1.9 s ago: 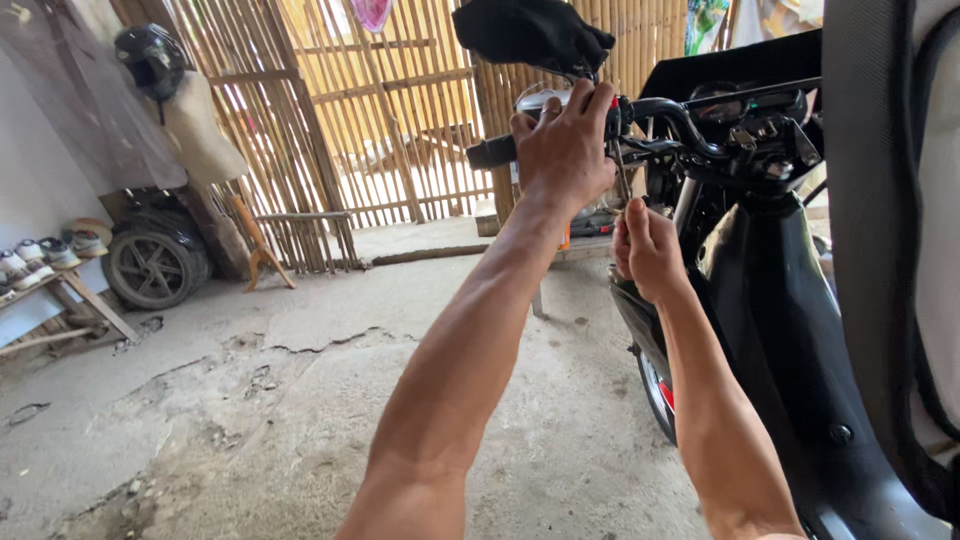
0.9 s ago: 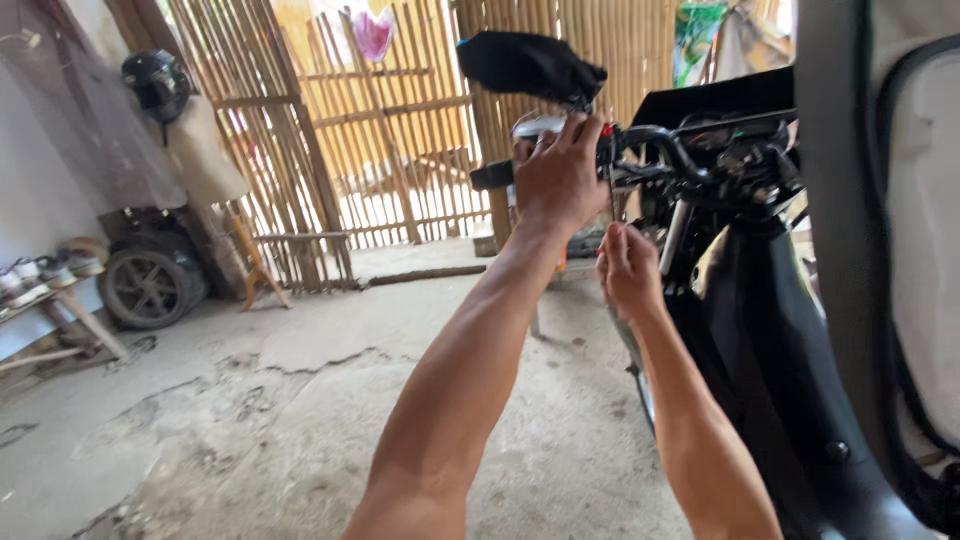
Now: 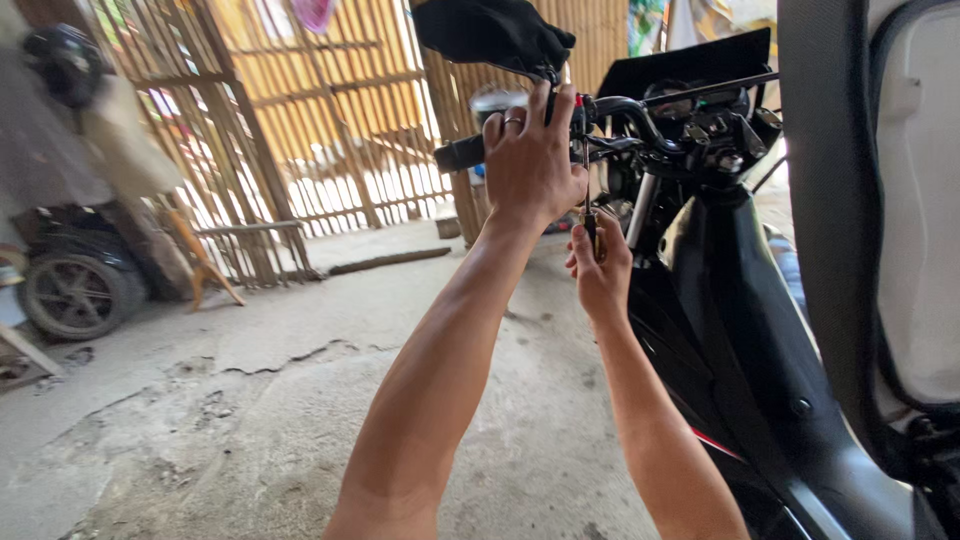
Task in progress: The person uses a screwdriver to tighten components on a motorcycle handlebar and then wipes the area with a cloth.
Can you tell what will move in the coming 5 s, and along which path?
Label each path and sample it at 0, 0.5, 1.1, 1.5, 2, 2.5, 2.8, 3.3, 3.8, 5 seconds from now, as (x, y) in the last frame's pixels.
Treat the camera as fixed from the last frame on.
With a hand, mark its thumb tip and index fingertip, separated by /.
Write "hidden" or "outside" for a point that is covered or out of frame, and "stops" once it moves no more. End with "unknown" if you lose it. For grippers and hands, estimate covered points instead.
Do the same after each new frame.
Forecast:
screwdriver with black and yellow handle: (590, 219) (621, 292) outside outside outside (664, 303) (634, 269) (623, 228) (612, 196) (593, 159)
gray and purple cloth: hidden outside outside outside hidden (677, 412) (644, 347) (623, 286) (598, 247) (595, 190)
left hand: (575, 168)/(567, 86) (632, 299)/(611, 282) outside outside outside (710, 397)/(711, 368) (613, 300)/(623, 269) (614, 235)/(602, 194) (628, 120)/(595, 54) (573, 140)/(572, 27)
right hand: (576, 233)/(582, 217) (619, 310)/(625, 290) outside outside outside (741, 388)/(781, 377) (636, 340)/(627, 294) (613, 273)/(603, 243) (600, 219)/(608, 202) (585, 187)/(606, 167)

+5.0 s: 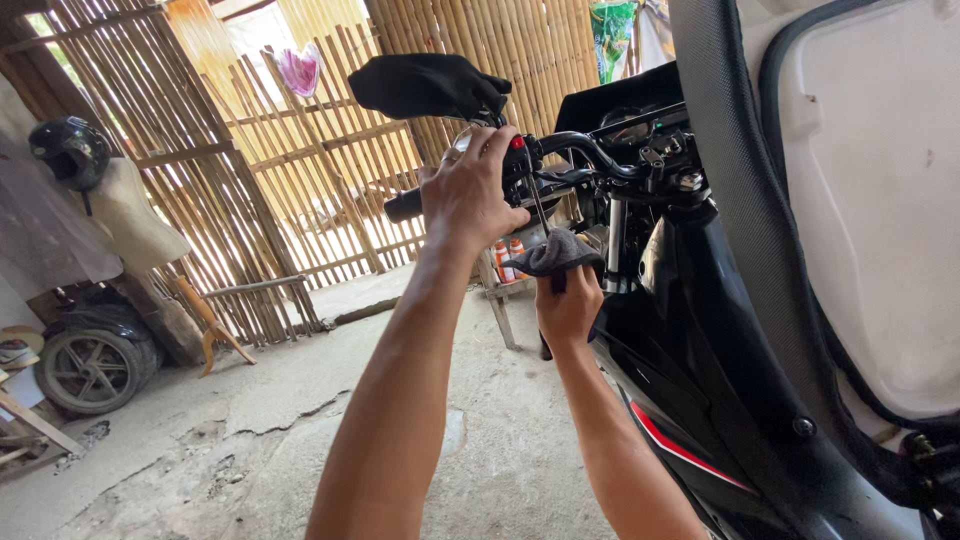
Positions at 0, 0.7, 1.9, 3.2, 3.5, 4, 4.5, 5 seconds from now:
gray and purple cloth: (554, 261) (549, 281) (549, 299) (537, 276) (541, 293) (521, 318) (487, 312) (522, 330)
left hand: (523, 224)/(509, 130) (526, 210)/(506, 135) (525, 208)/(505, 135) (531, 199)/(516, 142) (525, 198)/(514, 144) (525, 202)/(507, 140) (521, 243)/(549, 169) (552, 262)/(567, 213)
right hand: (543, 261)/(559, 242) (549, 265)/(556, 254) (554, 264)/(554, 257) (542, 261)/(552, 247) (546, 257)/(550, 242) (549, 261)/(542, 254) (524, 326)/(532, 313) (525, 340)/(551, 315)

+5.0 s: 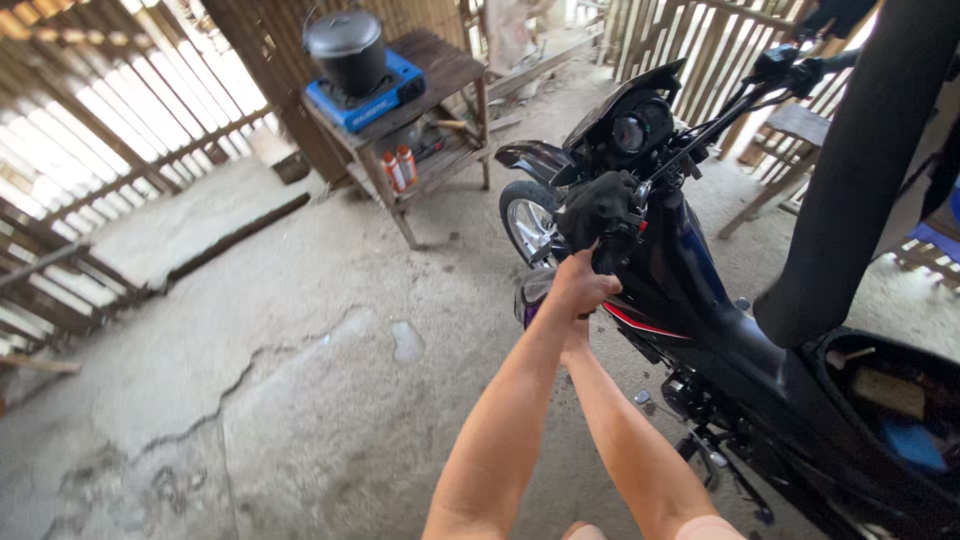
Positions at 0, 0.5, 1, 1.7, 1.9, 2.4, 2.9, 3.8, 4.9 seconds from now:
screwdriver with black and yellow handle: hidden hidden hidden (629, 282) (632, 280) (658, 277) (682, 282) (644, 278) (650, 271)
gray and purple cloth: (534, 297) (603, 283) (605, 283) (593, 300) (595, 297) (623, 292) (630, 308) (624, 304) (601, 289)
left hand: (619, 281)/(603, 231) (589, 253)/(618, 228) (610, 241)/(626, 217) (641, 263)/(634, 233) (639, 261)/(636, 231) (631, 261)/(631, 228) (609, 261)/(615, 241) (618, 292)/(635, 271) (621, 247)/(638, 242)
right hand: (544, 306)/(555, 280) (596, 281)/(616, 272) (610, 272)/(636, 260) (616, 295)/(627, 288) (617, 294)/(628, 286) (642, 289)/(660, 284) (685, 280)/(678, 263) (639, 294)/(660, 284) (627, 279)/(655, 278)

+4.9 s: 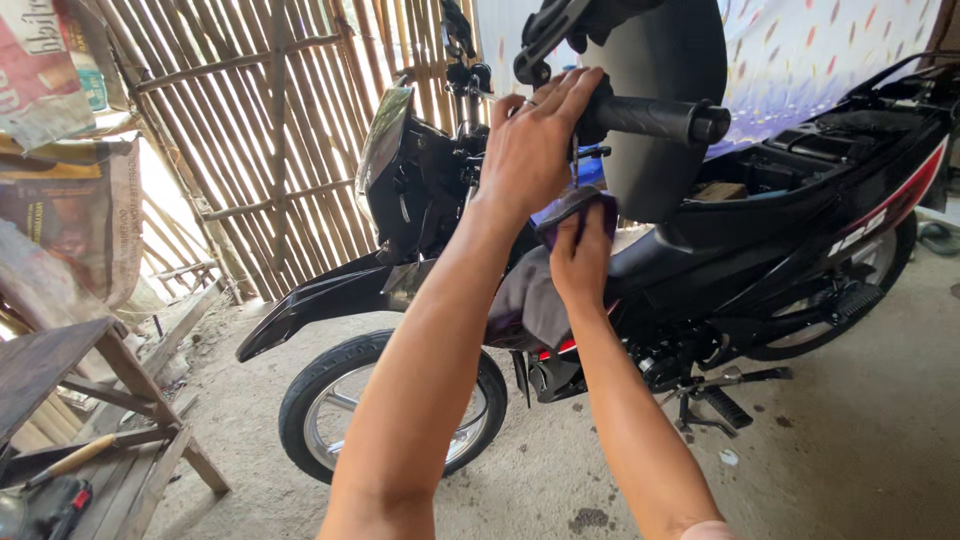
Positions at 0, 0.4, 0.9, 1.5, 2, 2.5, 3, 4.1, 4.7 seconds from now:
screwdriver with black and yellow handle: (576, 183) (588, 175) (586, 192) (585, 195) (576, 190) (585, 194) (578, 204) hidden (696, 151)
gray and purple cloth: (546, 270) (568, 285) (583, 228) (560, 323) (566, 239) (544, 306) (568, 263) (551, 295) (694, 242)
left hand: (558, 135)/(596, 60) (571, 151)/(602, 55) (568, 135)/(606, 65) (559, 132)/(605, 66) (561, 129)/(592, 62) (568, 126)/(600, 63) (575, 143)/(595, 76) (575, 102)/outside outside/(614, 43)
right hand: (569, 210)/(580, 195) (592, 198)/(578, 199) (576, 217)/(588, 215) (603, 223)/(576, 226) (567, 217)/(571, 210) (588, 220)/(574, 224) (570, 232)/(573, 230) (580, 241)/(580, 232) (700, 169)/(691, 177)

